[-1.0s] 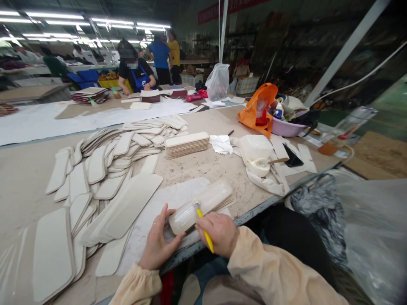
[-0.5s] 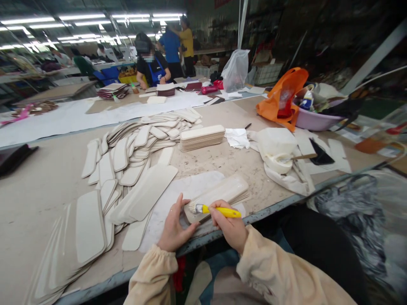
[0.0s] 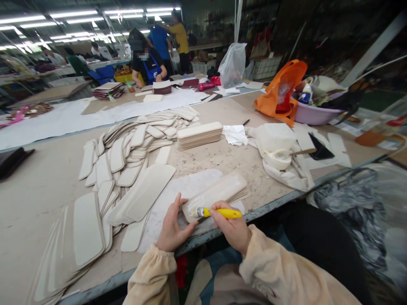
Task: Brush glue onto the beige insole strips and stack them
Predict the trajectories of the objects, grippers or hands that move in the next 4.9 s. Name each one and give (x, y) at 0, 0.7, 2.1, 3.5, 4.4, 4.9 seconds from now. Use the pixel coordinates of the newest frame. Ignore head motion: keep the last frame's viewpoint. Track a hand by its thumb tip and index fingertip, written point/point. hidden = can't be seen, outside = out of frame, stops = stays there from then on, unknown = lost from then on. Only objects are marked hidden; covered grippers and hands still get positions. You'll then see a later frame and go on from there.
yellow-handled glue brush: (218, 213) (255, 187) (231, 221) (270, 196) (265, 184) (245, 170)
cream insole strip: (150, 192) (150, 192) (150, 192) (149, 190) (229, 219) (214, 193)
left hand: (194, 221)/(180, 194) (193, 219)/(180, 194) (192, 219)/(182, 195) (148, 201)/(142, 200) (206, 234)/(200, 220) (190, 204)/(183, 197)
right hand: (213, 209)/(213, 215) (248, 183)/(246, 188) (228, 220)/(225, 219) (263, 196)/(260, 191) (249, 187)/(260, 182) (235, 174)/(239, 169)

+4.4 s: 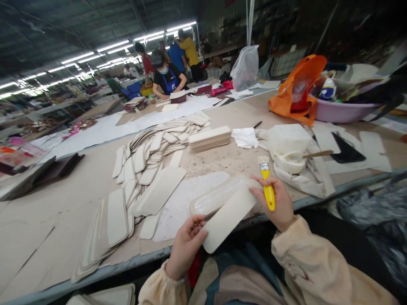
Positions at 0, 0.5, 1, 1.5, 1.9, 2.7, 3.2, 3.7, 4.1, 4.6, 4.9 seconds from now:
yellow-handled glue brush: (268, 186) (249, 172) (248, 174) (239, 185) (240, 193) (264, 176) (281, 174) (287, 176) (283, 177) stops
beige backing strip: (219, 195) (219, 195) hidden hidden hidden (223, 196) (258, 222) (266, 228) (266, 224) (263, 224) (263, 227)
cream insole strip: (230, 218) (219, 193) (219, 195) (217, 197) (220, 197) (224, 193) (259, 221) (269, 228) (266, 224) (264, 224) (264, 227)
left hand: (208, 229)/(204, 217) (196, 203)/(191, 196) (197, 201)/(194, 200) (197, 201)/(193, 200) (199, 201)/(195, 200) (201, 203)/(194, 205) unknown
right hand: (251, 189)/(263, 185) (238, 176)/(244, 172) (239, 177)/(243, 174) (232, 188)/(232, 188) (233, 196)/(235, 194) (250, 180)/(259, 177) (265, 175)/(276, 175) (272, 177)/(282, 176) (269, 179)/(278, 177) stops

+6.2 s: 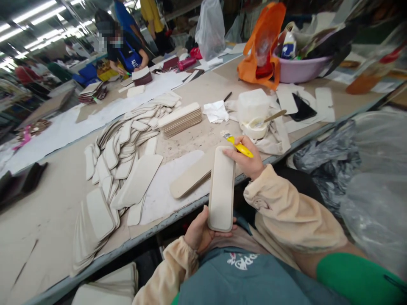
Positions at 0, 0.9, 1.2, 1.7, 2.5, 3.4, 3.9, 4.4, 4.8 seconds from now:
yellow-handled glue brush: (238, 146) hidden hidden (236, 154) (231, 156) (286, 133) (202, 177) (192, 173) (220, 155)
beige backing strip: (223, 189) (138, 219) (68, 223) (79, 213) stops
cream insole strip: (222, 188) (140, 217) (71, 222) (79, 212) stops
left hand: (207, 206)/(228, 211) (141, 213)/(152, 206) (76, 208)/(81, 206) (150, 202)/(141, 189) (180, 195)/(171, 179) (177, 196)/(170, 179) (178, 197)/(163, 179) stops

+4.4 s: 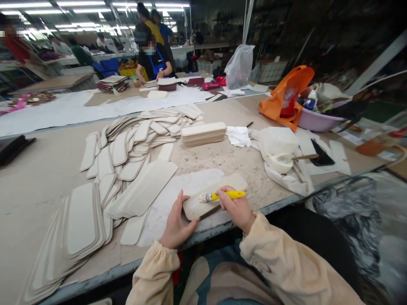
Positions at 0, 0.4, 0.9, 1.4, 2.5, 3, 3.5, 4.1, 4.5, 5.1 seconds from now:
yellow-handled glue brush: (223, 196) (257, 183) (208, 230) (281, 183) hidden (257, 198) (214, 213) (258, 192) (247, 197) (223, 216)
right hand: (219, 190)/(219, 199) (248, 181)/(247, 183) (201, 230)/(202, 231) (276, 176)/(271, 181) unknown

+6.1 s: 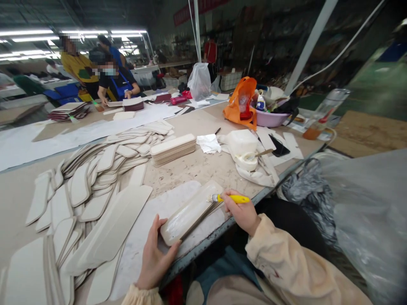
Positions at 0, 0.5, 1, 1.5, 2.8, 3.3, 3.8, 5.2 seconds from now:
yellow-handled glue brush: (230, 199) (214, 231) (210, 217) (227, 207) (193, 233) (217, 210) (218, 210) (230, 204)
right hand: (224, 195)/(222, 202) (209, 231)/(206, 230) (203, 216)/(202, 217) (220, 207)/(217, 208) (185, 232)/(184, 238) (210, 209)/(209, 214) (211, 209)/(207, 209) (223, 206)/(219, 203)

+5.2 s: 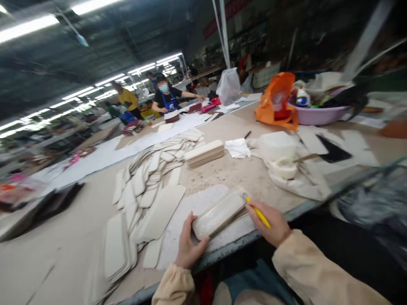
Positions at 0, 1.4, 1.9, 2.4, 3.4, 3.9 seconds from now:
yellow-handled glue brush: (256, 211) (271, 211) (261, 203) (255, 189) (247, 191) (235, 208)
cream insole strip: (164, 212) (164, 198) (222, 233) (222, 210) (219, 211) (220, 214)
left hand: (204, 238)/(191, 215) (158, 217)/(157, 218) (204, 245)/(207, 245) (198, 229)/(192, 222) (200, 224)/(195, 219) (201, 223)/(195, 220)
right hand: (249, 212)/(245, 208) (263, 212)/(259, 207) (252, 213)/(257, 205) (243, 193)/(251, 190) (240, 194)/(242, 191) (230, 211)/(230, 209)

